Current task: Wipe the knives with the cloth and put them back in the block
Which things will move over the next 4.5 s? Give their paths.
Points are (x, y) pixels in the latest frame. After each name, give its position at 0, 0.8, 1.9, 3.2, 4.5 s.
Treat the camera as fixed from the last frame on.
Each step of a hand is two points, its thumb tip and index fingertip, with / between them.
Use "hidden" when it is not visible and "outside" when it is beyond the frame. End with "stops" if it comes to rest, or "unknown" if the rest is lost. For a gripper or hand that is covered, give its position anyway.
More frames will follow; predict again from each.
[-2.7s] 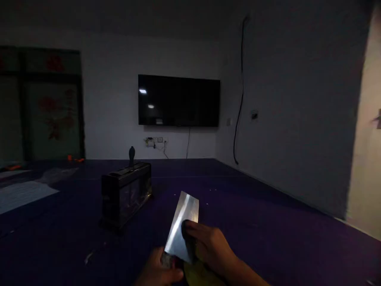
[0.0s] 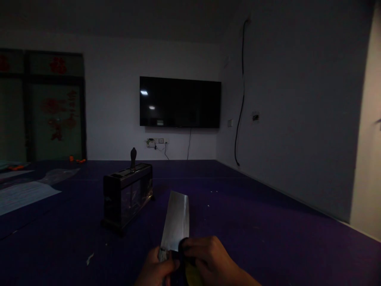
steel cleaver: (176, 225) (178, 228) (186, 238) (190, 251) (182, 234)
yellow and grey cloth: (191, 271) (196, 268) (206, 261) (210, 264) (200, 267)
left hand: (179, 260)/(171, 257) (181, 266)/(171, 264) outside/(174, 266) outside/(177, 275) (182, 274)/(173, 265)
right hand: (199, 265)/(181, 267) (203, 247)/(185, 238) (211, 225)/(201, 212) (211, 231)/(194, 213) (206, 244)/(184, 226)

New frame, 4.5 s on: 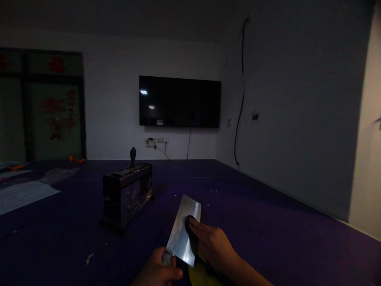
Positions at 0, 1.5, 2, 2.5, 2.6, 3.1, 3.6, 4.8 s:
steel cleaver: (182, 233) (151, 145) (124, 136) (125, 146) (125, 148) (127, 147) (139, 151) (145, 157)
yellow and grey cloth: (200, 266) (199, 274) (198, 277) (197, 276) (198, 275) (196, 273) hidden (191, 259)
left hand: (182, 273)/(173, 263) (134, 158)/(131, 151) (108, 126)/(108, 125) unknown
right hand: (206, 243)/(184, 225) (198, 251)/(185, 248) (198, 252)/(184, 249) (197, 252)/(186, 251) stops

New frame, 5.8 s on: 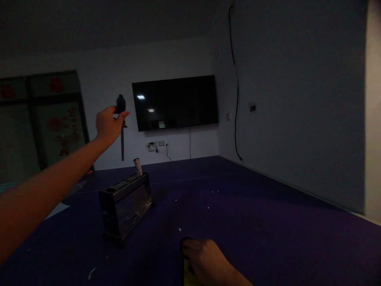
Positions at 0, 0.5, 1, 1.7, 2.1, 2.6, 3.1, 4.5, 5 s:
yellow and grey cloth: (188, 269) (202, 254) (201, 268) (195, 258) (197, 259) (193, 263) (195, 273) (196, 278) (199, 279)
black-handled honing steel: (122, 127) (154, 186) (182, 237) (188, 242) (192, 239) (187, 243) (187, 243) (187, 248) (189, 247)
right hand: (193, 264)/(185, 265) (201, 226)/(195, 219) (199, 227)/(184, 231) (189, 248)/(187, 249) (191, 236)/(190, 242) (183, 252)/(181, 248) (182, 253)/(181, 251) (184, 258)/(184, 253) (186, 253)/(185, 250)

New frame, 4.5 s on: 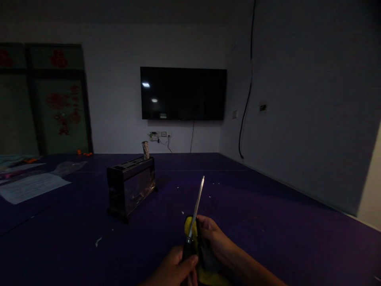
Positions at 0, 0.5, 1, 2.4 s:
right hand: (191, 234)/(191, 231) (192, 231)/(190, 228) (194, 226)/(193, 224) (192, 223)/(192, 224)

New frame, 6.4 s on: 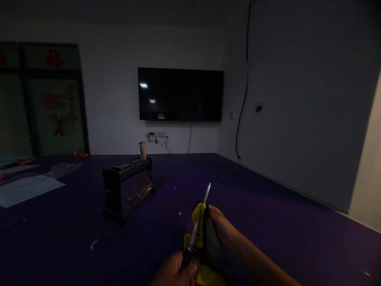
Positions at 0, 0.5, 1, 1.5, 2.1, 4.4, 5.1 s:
right hand: (200, 211)/(198, 215) (195, 218)/(194, 222) (194, 220)/(189, 222) (194, 223)/(189, 223) (194, 223)/(192, 222) unknown

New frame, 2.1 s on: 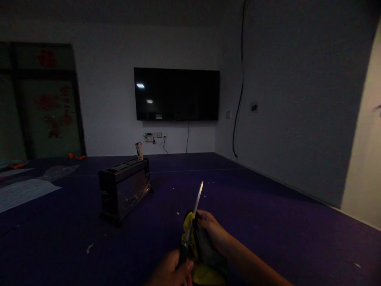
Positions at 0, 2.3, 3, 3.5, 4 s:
yellow and grey cloth: (202, 250) hidden hidden (206, 242) (203, 248)
left hand: (196, 259)/(191, 268) (194, 268)/(192, 273) (195, 267)/(190, 274) (195, 269)/(189, 274) (193, 265)/(189, 273)

